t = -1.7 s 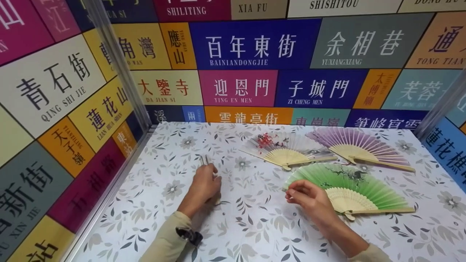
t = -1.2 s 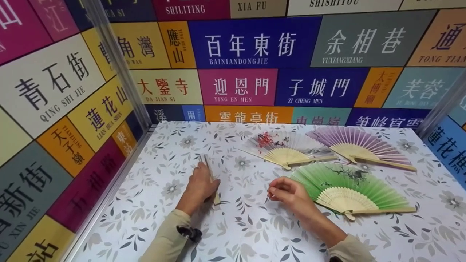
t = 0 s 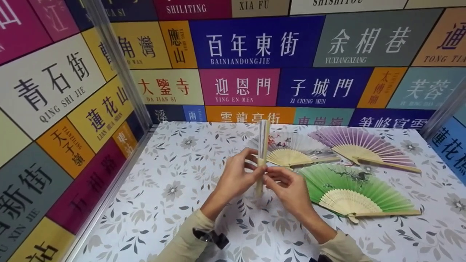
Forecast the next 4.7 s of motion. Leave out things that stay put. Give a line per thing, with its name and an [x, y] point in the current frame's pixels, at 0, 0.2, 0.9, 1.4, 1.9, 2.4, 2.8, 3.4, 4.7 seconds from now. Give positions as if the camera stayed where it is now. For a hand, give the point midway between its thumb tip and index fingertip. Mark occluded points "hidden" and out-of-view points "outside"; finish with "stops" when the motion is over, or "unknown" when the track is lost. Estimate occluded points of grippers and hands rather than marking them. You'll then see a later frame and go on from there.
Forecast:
white folding fan with pink blossoms: [262, 158] [274, 152] [284, 152] [284, 152] [283, 151] [282, 150] [283, 149] [283, 147] [285, 142]
left hand: [268, 157] [279, 152] [283, 157] [282, 158] [280, 158] [278, 158] [277, 157] [277, 157] [274, 151]
right hand: [268, 171] [277, 166] [285, 167] [286, 167] [287, 166] [287, 165] [289, 165] [291, 164] [296, 161]

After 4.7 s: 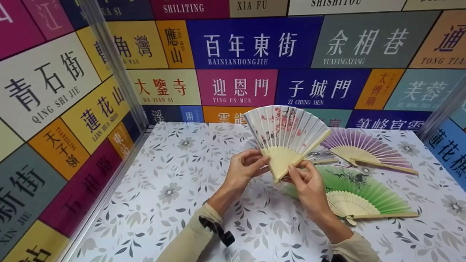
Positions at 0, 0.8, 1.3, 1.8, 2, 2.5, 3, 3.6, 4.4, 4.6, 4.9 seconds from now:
white folding fan with pink blossoms: [283, 143] [283, 142] [284, 140] [284, 137] [284, 137] [283, 135] [282, 134] [282, 133] stops
left hand: [272, 153] [271, 153] [269, 151] [266, 150] stops
right hand: [294, 162] [296, 161] [297, 160] [297, 160] [297, 159] [297, 158] [299, 158] [299, 158] stops

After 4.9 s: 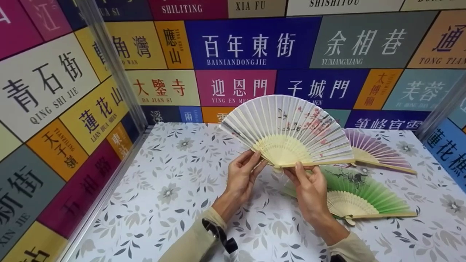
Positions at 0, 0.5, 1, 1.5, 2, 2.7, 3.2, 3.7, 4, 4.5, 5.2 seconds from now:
white folding fan with pink blossoms: [284, 132] [285, 132] [283, 131] [278, 128] [276, 128] [275, 128] [273, 129] [269, 133] [265, 139] [253, 156] [240, 172]
left hand: [264, 147] [264, 147] [261, 147] [257, 145] [254, 144] [250, 142] [249, 143] [246, 146] [243, 152] [232, 170] [218, 181]
right hand: [302, 157] [302, 157] [302, 158] [299, 160] [296, 162] [292, 164] [289, 166] [287, 168] [285, 171] [275, 182] [263, 188]

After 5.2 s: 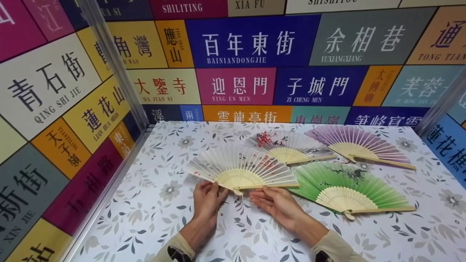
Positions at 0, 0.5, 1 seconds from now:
left hand: [220, 178] [210, 180] [212, 179]

